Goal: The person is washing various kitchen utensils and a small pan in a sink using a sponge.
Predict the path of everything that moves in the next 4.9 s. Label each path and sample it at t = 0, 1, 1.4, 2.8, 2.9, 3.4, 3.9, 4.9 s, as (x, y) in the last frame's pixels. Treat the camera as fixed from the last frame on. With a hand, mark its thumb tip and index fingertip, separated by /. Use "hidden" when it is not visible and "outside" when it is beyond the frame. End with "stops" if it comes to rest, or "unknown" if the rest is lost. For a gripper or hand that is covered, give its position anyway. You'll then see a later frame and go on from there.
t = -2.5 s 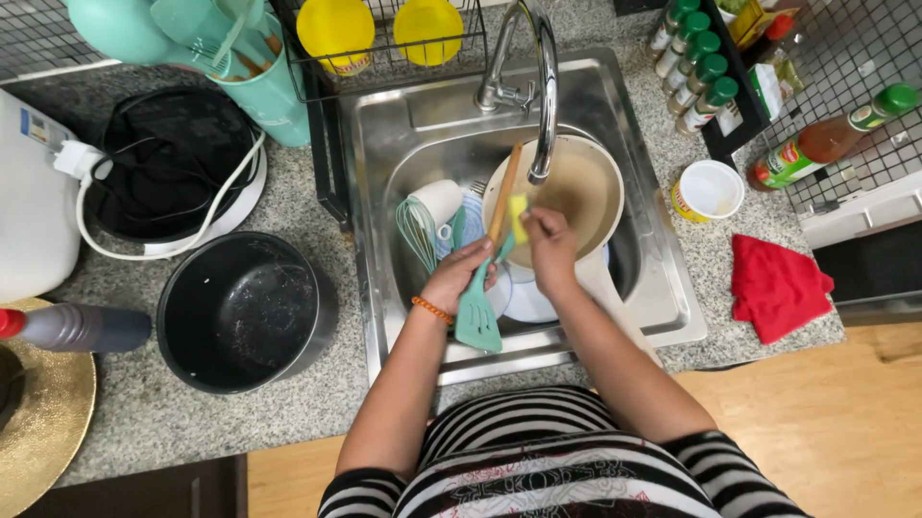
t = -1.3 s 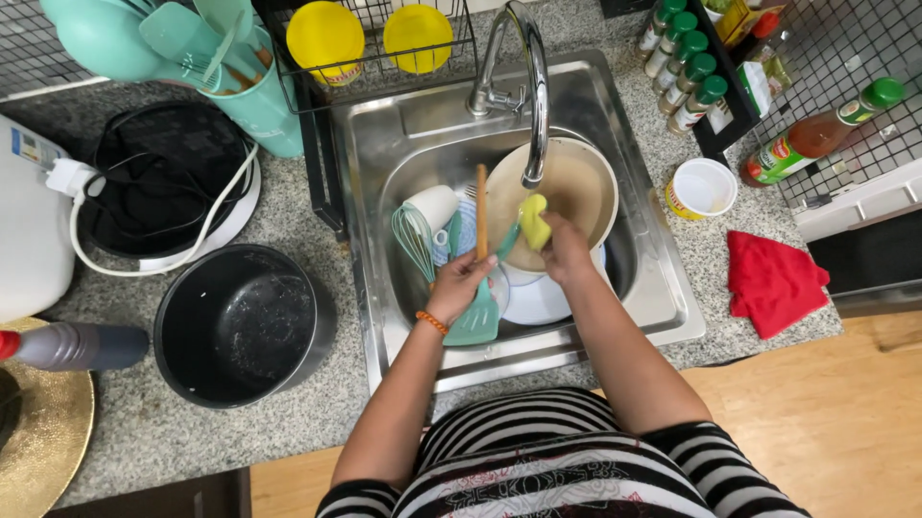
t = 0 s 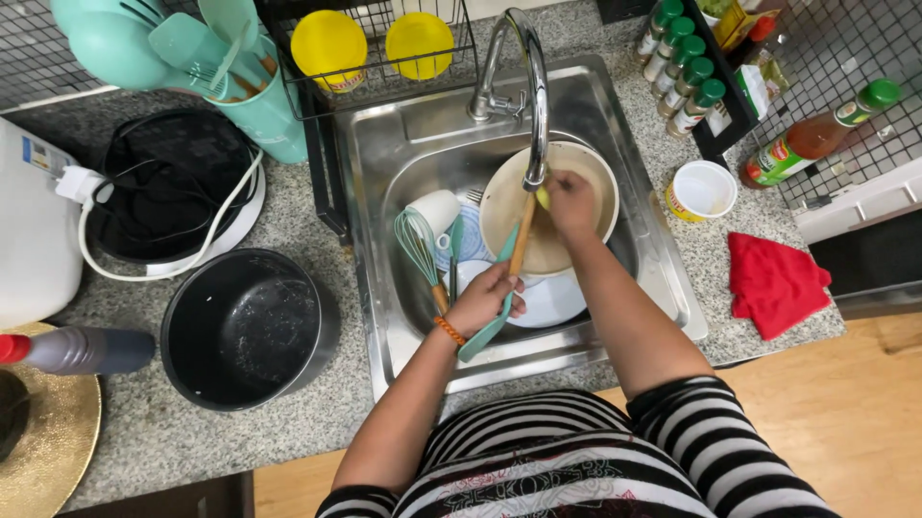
teal slotted spatula with wooden handle: (511, 278) (504, 272) (504, 272) (632, 255) (643, 249) (681, 207) (678, 208) (592, 233)
yellow and green sponge: (545, 197) (529, 216) (544, 195) (731, 199) (736, 196) (771, 165) (750, 171) (710, 190)
left hand: (514, 279)/(524, 260) (506, 263)/(518, 249) (508, 271)/(514, 254) (641, 257)/(633, 243) (650, 255)/(640, 243) (687, 214)/(677, 196) (685, 217)/(675, 199) (554, 241)/(563, 223)
right hand: (545, 179)/(551, 170) (528, 218)/(534, 211) (547, 180)/(552, 184) (715, 208)/(755, 198) (722, 205)/(763, 195) (751, 181)/(788, 176) (733, 201)/(759, 178) (608, 249)/(608, 226)

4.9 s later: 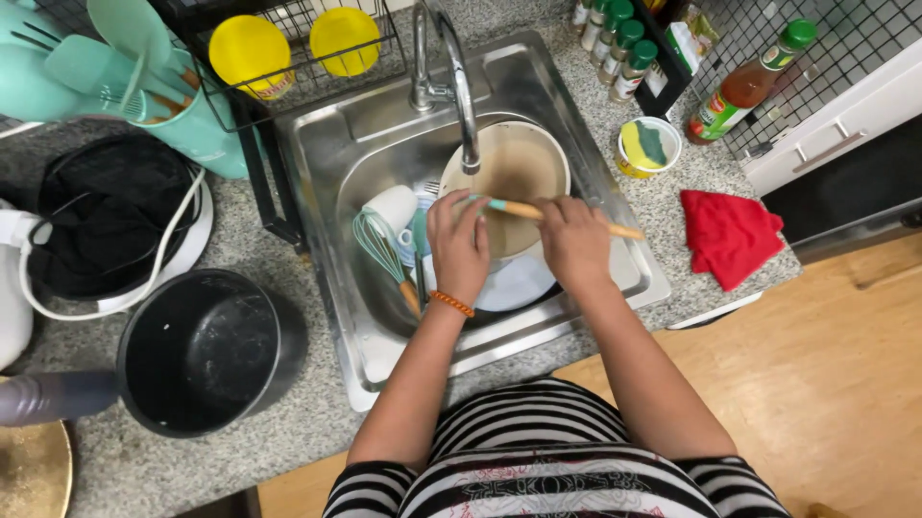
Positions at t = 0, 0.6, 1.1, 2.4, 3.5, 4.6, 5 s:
teal slotted spatula with wooden handle: (519, 210) (483, 249) (483, 238) (467, 266) (450, 286) (447, 291) (451, 297)
left hand: (483, 223)/(488, 203) (478, 227)/(496, 227) (474, 207)/(481, 201) (463, 222)/(467, 236) (452, 243)/(459, 253) (455, 246)/(468, 258) (462, 254)/(472, 265)
right hand: (538, 223)/(534, 200) (490, 276)/(487, 262) (480, 276)/(478, 254) (470, 211)/(468, 219) (466, 203)/(456, 201) (457, 252)/(436, 229) (448, 215)/(449, 205)

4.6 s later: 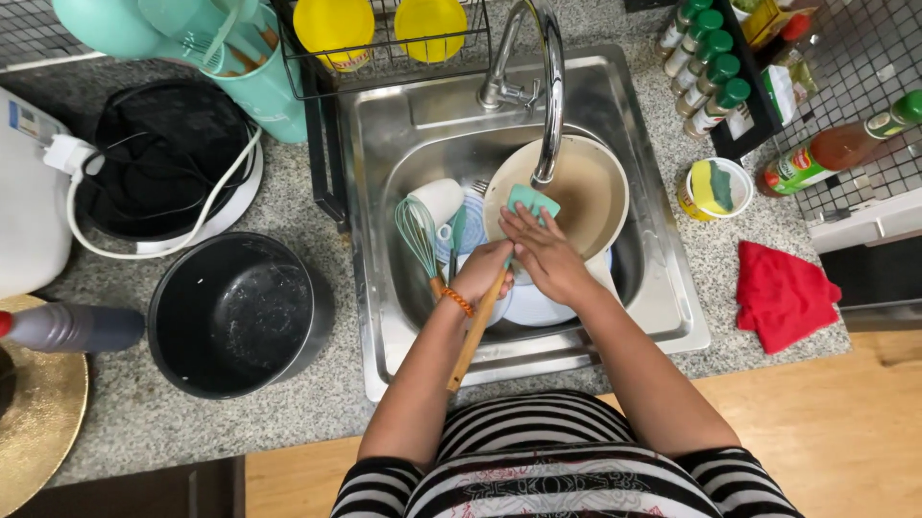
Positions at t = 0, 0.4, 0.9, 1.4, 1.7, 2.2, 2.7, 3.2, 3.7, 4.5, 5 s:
teal slotted spatula with wooden handle: (497, 283) (499, 290) (497, 279) (503, 259) (511, 248) (524, 232) (523, 215) (512, 219) (523, 216) (518, 213) (536, 188)
left hand: (511, 240)/(522, 255) (517, 249)/(524, 262) (516, 242)/(522, 258) (508, 208)/(521, 234) (513, 201)/(528, 222) (529, 204)/(523, 190) (521, 198)/(526, 197) (517, 221)/(524, 199) (518, 223)/(520, 215) (515, 220)/(509, 214) (518, 206)/(520, 187)
right hand: (518, 246)/(500, 220) (512, 208)/(513, 198) (551, 173)/(538, 193) (519, 218)/(517, 226) (520, 232)/(519, 220) (518, 244)/(528, 212) (522, 229)/(531, 204) (526, 215)/(522, 207) (539, 200)/(523, 200) (531, 206)/(518, 201) (541, 185)/(542, 182)

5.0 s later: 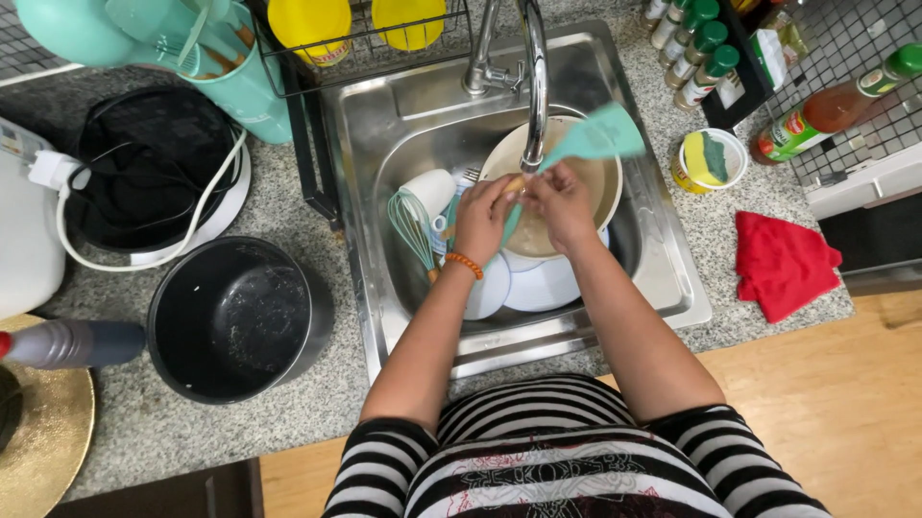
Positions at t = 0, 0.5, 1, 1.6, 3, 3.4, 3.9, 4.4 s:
teal slotted spatula with wooden handle: (530, 176) (571, 171) (596, 169) (580, 163) (527, 218) (521, 230) (498, 255) (477, 258)
left hand: (513, 194)/(514, 175) (544, 188)/(548, 165) (501, 203)/(503, 186) (483, 200)/(500, 221) (497, 266)/(491, 269) (487, 284)/(477, 287) (488, 279)/(485, 258) (466, 278)/(470, 260)
right hand: (535, 172)/(536, 169) (561, 172)/(557, 166) (599, 163)/(593, 157) (523, 196)/(525, 181) (519, 214)/(508, 213) (528, 212)/(515, 218) (524, 219)/(520, 219) (555, 187)/(549, 203)

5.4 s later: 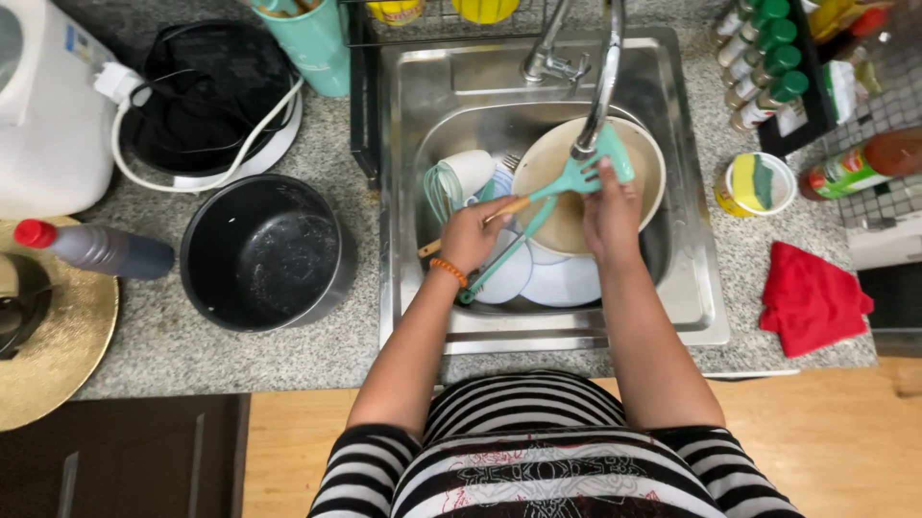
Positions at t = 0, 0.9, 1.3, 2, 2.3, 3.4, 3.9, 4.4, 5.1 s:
teal slotted spatula with wooden handle: (529, 199) (630, 166) (656, 172) (636, 162) (579, 160) (549, 187) (616, 168) (683, 145) (666, 150)
left hand: (509, 217)/(514, 197) (570, 184)/(568, 168) (536, 179)/(551, 173) (569, 195)/(572, 177) (543, 209)/(551, 177) (524, 225)/(526, 204) (566, 193)/(576, 174) (582, 190)/(584, 170) (574, 194)/(569, 207)
right hand: (611, 159)/(599, 159) (618, 166)/(610, 160) (624, 171)/(641, 158) (571, 182)/(582, 175) (552, 183)/(548, 182) (545, 189)/(545, 167) (620, 160)/(613, 161) (696, 133)/(684, 145) (638, 163)/(636, 155)

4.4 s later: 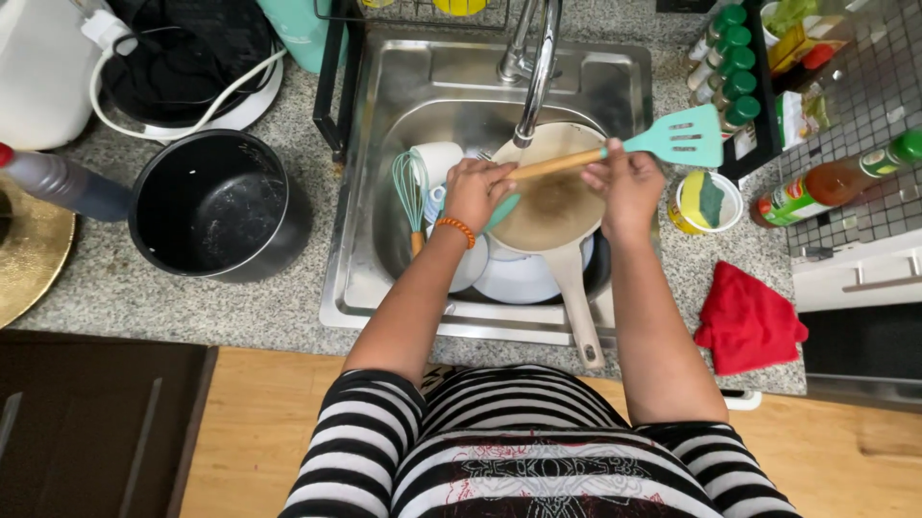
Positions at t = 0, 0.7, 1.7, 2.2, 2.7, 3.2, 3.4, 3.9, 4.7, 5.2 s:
teal slotted spatula with wooden handle: (604, 152) (595, 158) (484, 197) (443, 237) (444, 233) (508, 200) (498, 195) (421, 181) (292, 143) (167, 104)
left hand: (513, 184)/(515, 165) (509, 190)/(507, 203) (457, 233)/(455, 218) (449, 230)/(458, 203) (452, 232)/(462, 212) (501, 212)/(514, 183) (500, 205)/(502, 182) (437, 180)/(435, 161) (324, 148)/(326, 132) (213, 101)/(217, 88)
right hand: (614, 142)/(606, 153) (564, 165)/(565, 158) (504, 155)/(514, 155) (486, 179)/(485, 175) (526, 155)/(516, 178) (521, 195)/(514, 185) (507, 193)/(503, 176) (436, 175)/(431, 152) (305, 143)/(298, 116) (190, 91)/(150, 48)

